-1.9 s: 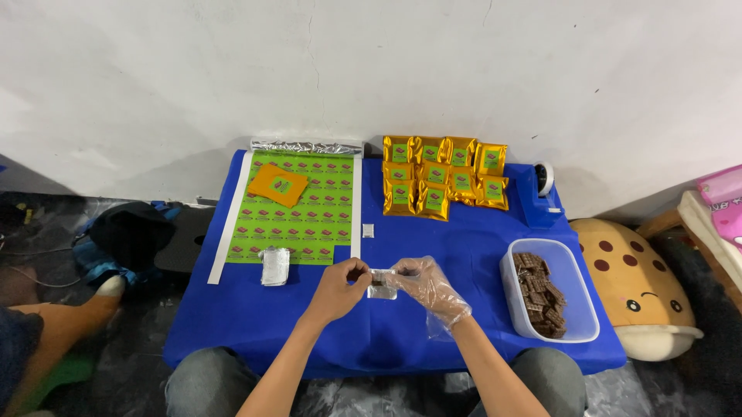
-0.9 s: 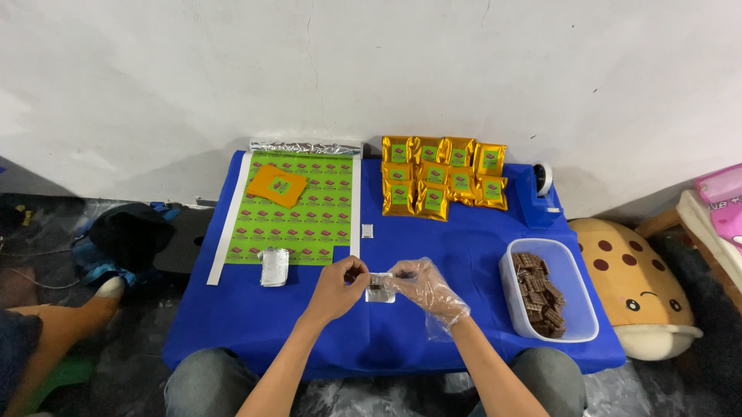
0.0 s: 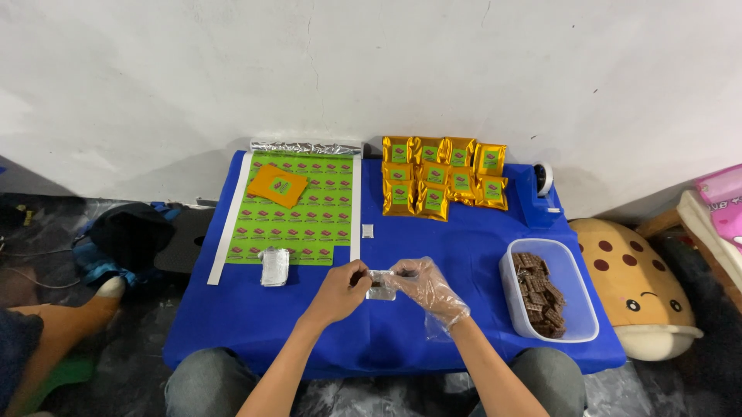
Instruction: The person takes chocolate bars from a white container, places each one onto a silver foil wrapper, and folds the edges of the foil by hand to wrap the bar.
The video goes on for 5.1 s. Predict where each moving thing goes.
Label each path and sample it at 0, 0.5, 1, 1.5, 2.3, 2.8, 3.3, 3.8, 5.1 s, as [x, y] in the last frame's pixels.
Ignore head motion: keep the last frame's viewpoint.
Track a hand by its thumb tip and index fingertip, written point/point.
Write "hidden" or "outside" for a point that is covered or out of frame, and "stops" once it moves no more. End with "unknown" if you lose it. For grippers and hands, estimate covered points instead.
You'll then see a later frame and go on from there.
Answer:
chocolate bar in silver foil wrapper: [381, 284] [382, 280] [381, 280] [379, 278] [378, 276] [380, 278] [380, 279] [379, 279] [377, 268]
left hand: [367, 278]/[368, 288] [368, 276]/[366, 285] [374, 274]/[376, 280] [372, 271]/[373, 277] [369, 267]/[372, 275] [372, 271]/[374, 279] [374, 273]/[375, 280] [371, 272]/[374, 277] [370, 273]/[375, 270]

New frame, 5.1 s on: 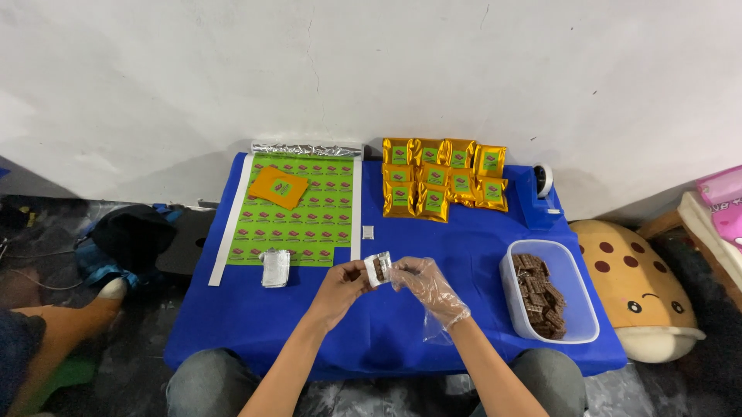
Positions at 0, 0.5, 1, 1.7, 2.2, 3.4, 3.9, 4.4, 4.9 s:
left hand: [370, 274]/[376, 271] [374, 270]/[381, 271] [378, 269]/[383, 274] [377, 269]/[383, 274] [388, 283]/[390, 285] [389, 285]/[390, 288] [393, 286]/[393, 288] [390, 280]/[389, 284] [386, 281]/[388, 284]
right hand: [387, 270]/[392, 280] [385, 272]/[389, 282] [383, 276]/[385, 284] [383, 264]/[382, 270] [378, 266]/[384, 281] [377, 270]/[384, 279] [386, 268]/[389, 279] [410, 259]/[405, 262] [383, 268]/[388, 283]

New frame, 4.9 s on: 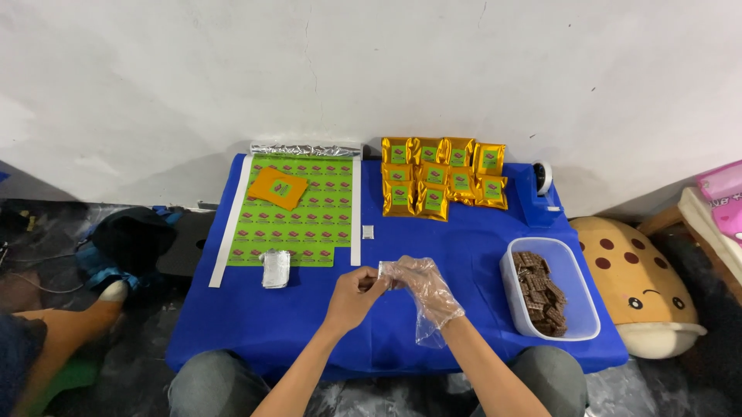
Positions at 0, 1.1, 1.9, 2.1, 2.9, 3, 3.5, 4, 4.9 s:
left hand: [385, 280]/[388, 284] [378, 270]/[377, 274] [375, 275]/[381, 277] [375, 270]/[380, 270] [383, 275]/[387, 269] stops
right hand: [382, 267]/[387, 283] [373, 276]/[381, 281] [400, 252]/[400, 267] [380, 272]/[382, 279] [409, 253]/[404, 251] [395, 261]/[386, 255] [388, 265]/[385, 273] [406, 249]/[401, 253] [392, 263]/[388, 258]

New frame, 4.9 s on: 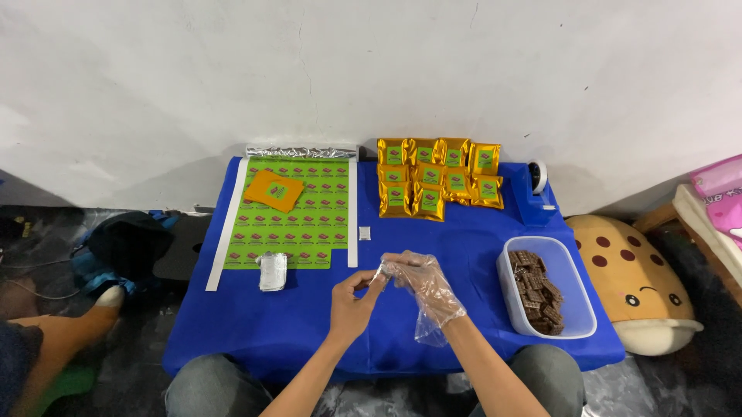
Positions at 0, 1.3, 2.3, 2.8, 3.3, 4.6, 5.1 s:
chocolate bar in silver foil wrapper: [381, 272] [373, 267] [369, 269] [373, 273] [366, 276] stops
left hand: [384, 280]/[385, 277] [371, 271]/[376, 271] [368, 272]/[370, 277] [371, 275]/[375, 274] [364, 272]/[368, 276] [362, 271]/[364, 282] [362, 266]/[374, 271]
right hand: [387, 266]/[383, 261] [369, 285]/[381, 289] [371, 287]/[384, 296] [373, 283]/[382, 289] [367, 286]/[376, 291] stops

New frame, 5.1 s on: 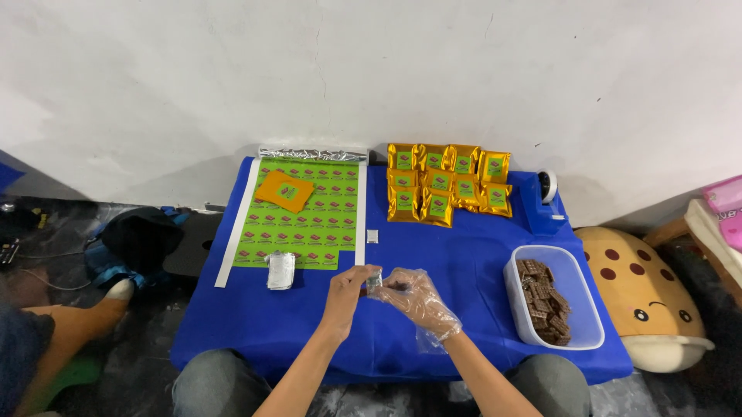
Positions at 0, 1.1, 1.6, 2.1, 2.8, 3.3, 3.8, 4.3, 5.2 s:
left hand: [372, 267]/[383, 273] [378, 274]/[383, 279] [370, 270]/[382, 272] [373, 273]/[384, 278] [370, 270]/[364, 252] [374, 275]/[368, 258] [370, 274]/[364, 259] [371, 272]/[366, 257] [373, 270]/[359, 249]

